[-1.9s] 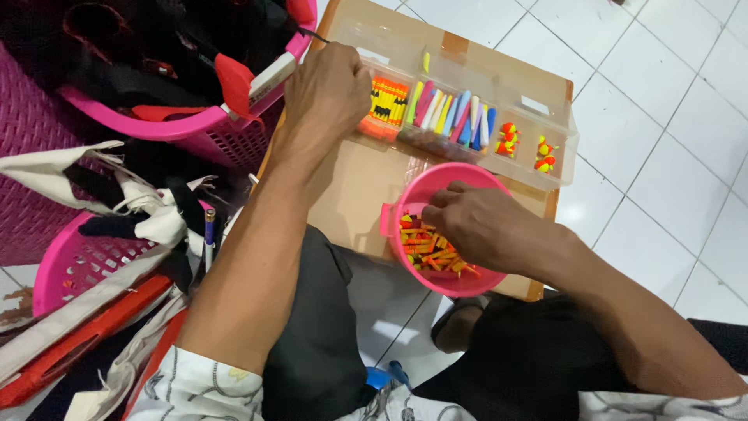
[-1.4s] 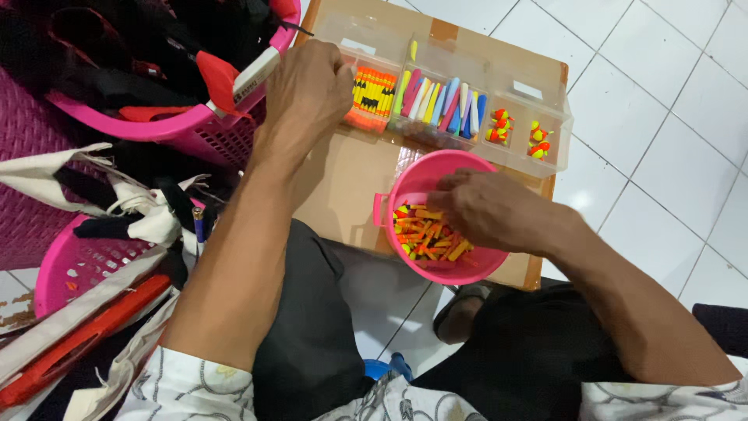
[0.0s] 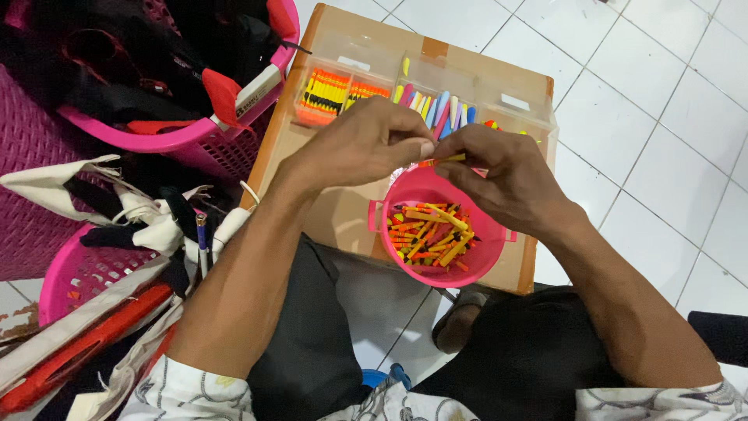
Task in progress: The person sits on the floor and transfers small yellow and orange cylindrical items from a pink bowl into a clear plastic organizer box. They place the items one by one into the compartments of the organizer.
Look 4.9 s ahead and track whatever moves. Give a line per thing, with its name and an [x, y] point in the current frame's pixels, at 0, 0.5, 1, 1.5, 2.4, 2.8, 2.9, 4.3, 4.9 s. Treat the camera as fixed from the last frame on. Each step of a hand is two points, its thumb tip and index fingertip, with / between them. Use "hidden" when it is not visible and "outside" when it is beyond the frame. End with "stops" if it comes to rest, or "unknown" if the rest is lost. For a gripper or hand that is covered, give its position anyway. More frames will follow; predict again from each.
yellow fishing float with orange tip: [448, 159] [459, 149] [436, 103] [371, 91] hidden hidden hidden hidden hidden
left hand: [424, 144]/[436, 148] [432, 152]/[445, 155] [411, 124]/[410, 133] [337, 68]/[330, 80] [328, 88]/[318, 88] [325, 86]/[317, 94] [325, 87]/[318, 96] [332, 86]/[326, 98] [338, 90]/[327, 108]
right hand: [441, 167]/[435, 153] [446, 162]/[447, 133] [453, 89]/[449, 82] [375, 76]/[380, 73] [391, 92]/[396, 91] [382, 91]/[383, 90] [386, 91]/[380, 91] [443, 212]/[428, 216] [424, 210]/[424, 197]

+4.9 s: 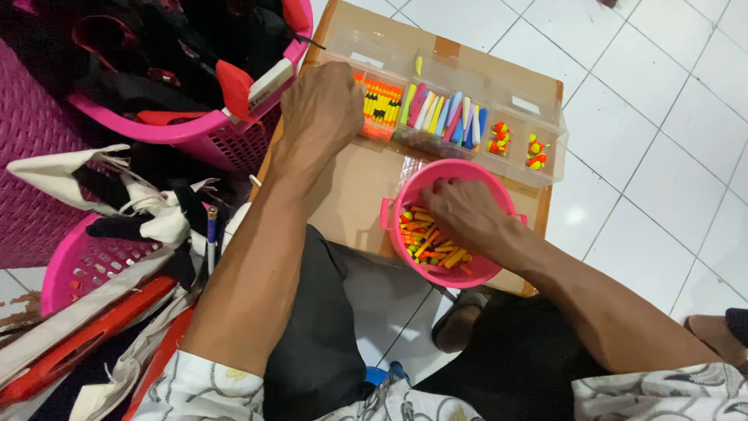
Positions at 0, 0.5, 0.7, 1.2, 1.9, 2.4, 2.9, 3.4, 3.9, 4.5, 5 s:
yellow fishing float with orange tip: hidden hidden [449, 163] [446, 107] [402, 65] [384, 94] hidden hidden hidden hidden hidden
left hand: [353, 87]/[341, 104] [429, 140]/[441, 145] [434, 149]/[452, 151] [420, 114]/[430, 118] [344, 61]/[344, 67] [346, 67]/[336, 85] [346, 68]/[335, 86] [348, 70]/[338, 84] [349, 71]/[339, 78] [348, 70]/[336, 83] [344, 69]/[336, 83]
right hand: [433, 209]/[433, 197] [455, 181]/[438, 174] [454, 170]/[443, 160] [473, 122]/[468, 111] [408, 43]/[413, 36] [398, 82]/[385, 86] [401, 79]/[382, 88] [389, 79]/[384, 97] [390, 83]/[393, 96] [396, 78]/[397, 96] [396, 79]/[402, 91]

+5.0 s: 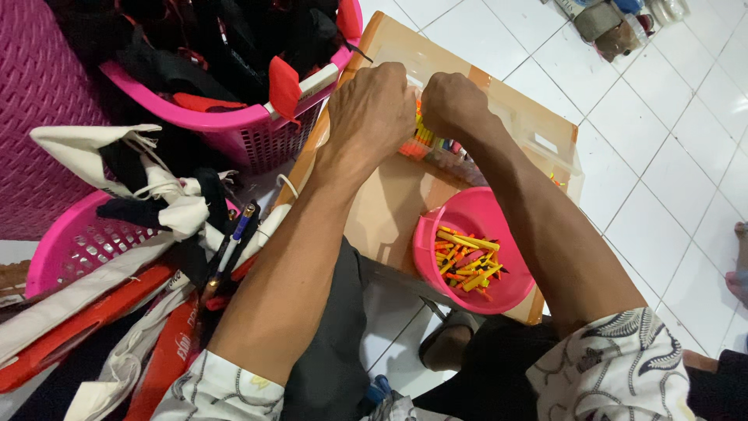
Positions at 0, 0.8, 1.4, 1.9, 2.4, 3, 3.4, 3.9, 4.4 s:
yellow fishing float with orange tip: hidden hidden hidden hidden hidden [513, 211] [533, 175] [510, 113] [461, 105]
left hand: [407, 87]/[394, 99] [409, 89]/[394, 99] [408, 91]/[396, 102] [423, 102]/[405, 119] [428, 97]/[409, 112] [521, 176]/[526, 181] [528, 170]/[534, 163] [487, 132]/[490, 138] [445, 99]/[435, 104]
right hand: [437, 101]/[440, 113] [434, 124]/[434, 124] [466, 177]/[436, 160] [451, 221]/[445, 219] [459, 239]/[456, 222] [515, 216]/[505, 186] [532, 174]/[549, 144] [527, 99]/[521, 91] [471, 85]/[475, 86]

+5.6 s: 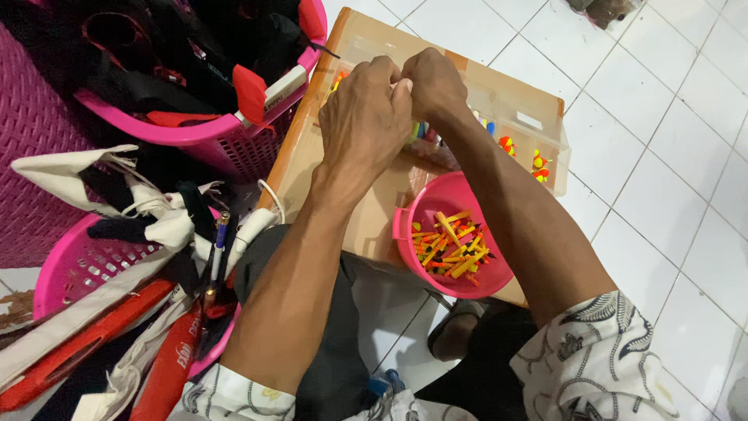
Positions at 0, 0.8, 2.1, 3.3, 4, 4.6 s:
yellow fishing float with orange tip: hidden hidden hidden hidden [458, 223] [494, 171]
left hand: [403, 86]/[395, 89] [405, 86]/[394, 93] [407, 89]/[395, 95] [416, 108]/[403, 115] [457, 141]/[447, 163] [482, 168]/[502, 163]
right hand: [411, 93]/[420, 90] [405, 98]/[415, 99] [403, 97]/[411, 102] [453, 256]/[430, 244] [473, 227]/[479, 232] [494, 188]/[468, 195]

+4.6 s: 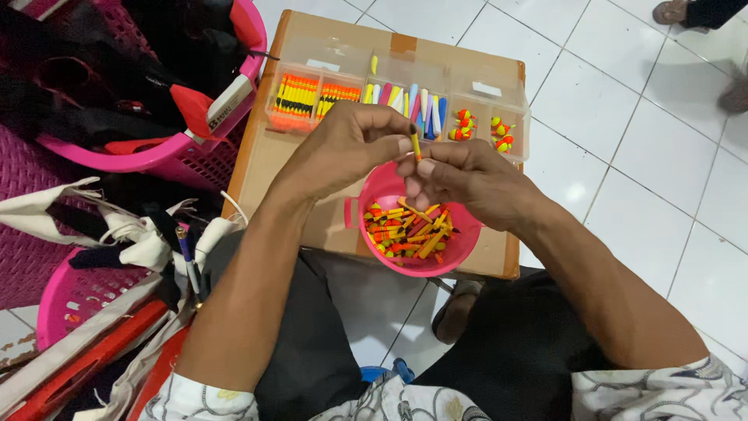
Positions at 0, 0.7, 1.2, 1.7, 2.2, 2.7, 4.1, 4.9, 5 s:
yellow fishing float with orange tip: [416, 146] [400, 123] [350, 81] hidden hidden hidden hidden hidden hidden
left hand: [400, 145]/[421, 137] [398, 134]/[394, 145] [316, 78]/[311, 89] [304, 74]/[300, 81] [308, 75]/[304, 87] [309, 75]/[305, 83] [305, 74]/[301, 89] [300, 73]/[296, 93] [293, 74]/[292, 88]
right hand: [421, 163]/[400, 174] [397, 126]/[394, 113] [349, 57]/[351, 61] [359, 76]/[348, 79] [355, 79]/[350, 83] [347, 81]/[349, 85] [357, 96]/[361, 88] [354, 67]/[345, 88] [365, 82]/[347, 99]

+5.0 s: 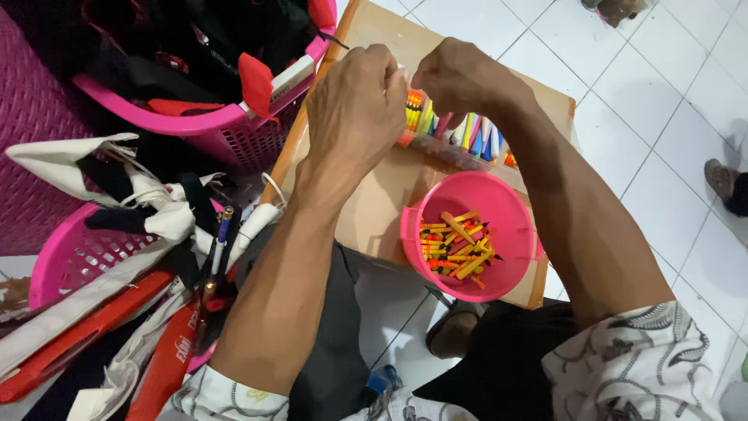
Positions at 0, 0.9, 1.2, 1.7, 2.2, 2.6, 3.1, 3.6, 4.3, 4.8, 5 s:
yellow fishing float with orange tip: hidden hidden hidden hidden hidden hidden hidden hidden hidden [490, 176] [462, 108]
left hand: [395, 74]/[386, 87] [393, 78]/[379, 94] [392, 77]/[378, 94] [392, 78]/[377, 88] [390, 80]/[374, 94] [388, 78]/[371, 95] [376, 69]/[364, 91] [363, 60]/[363, 72] [374, 68]/[360, 90] [480, 146]/[477, 158] [456, 108]/[456, 115]
right hand: [445, 93]/[418, 105] [434, 109]/[434, 109] [421, 98]/[418, 118] [427, 102]/[420, 114] [435, 110]/[403, 133] [424, 111]/[399, 136] [460, 193]/[473, 204] [459, 267]/[443, 240] [479, 240]/[464, 239] [504, 169]/[496, 170] [476, 94]/[480, 99]

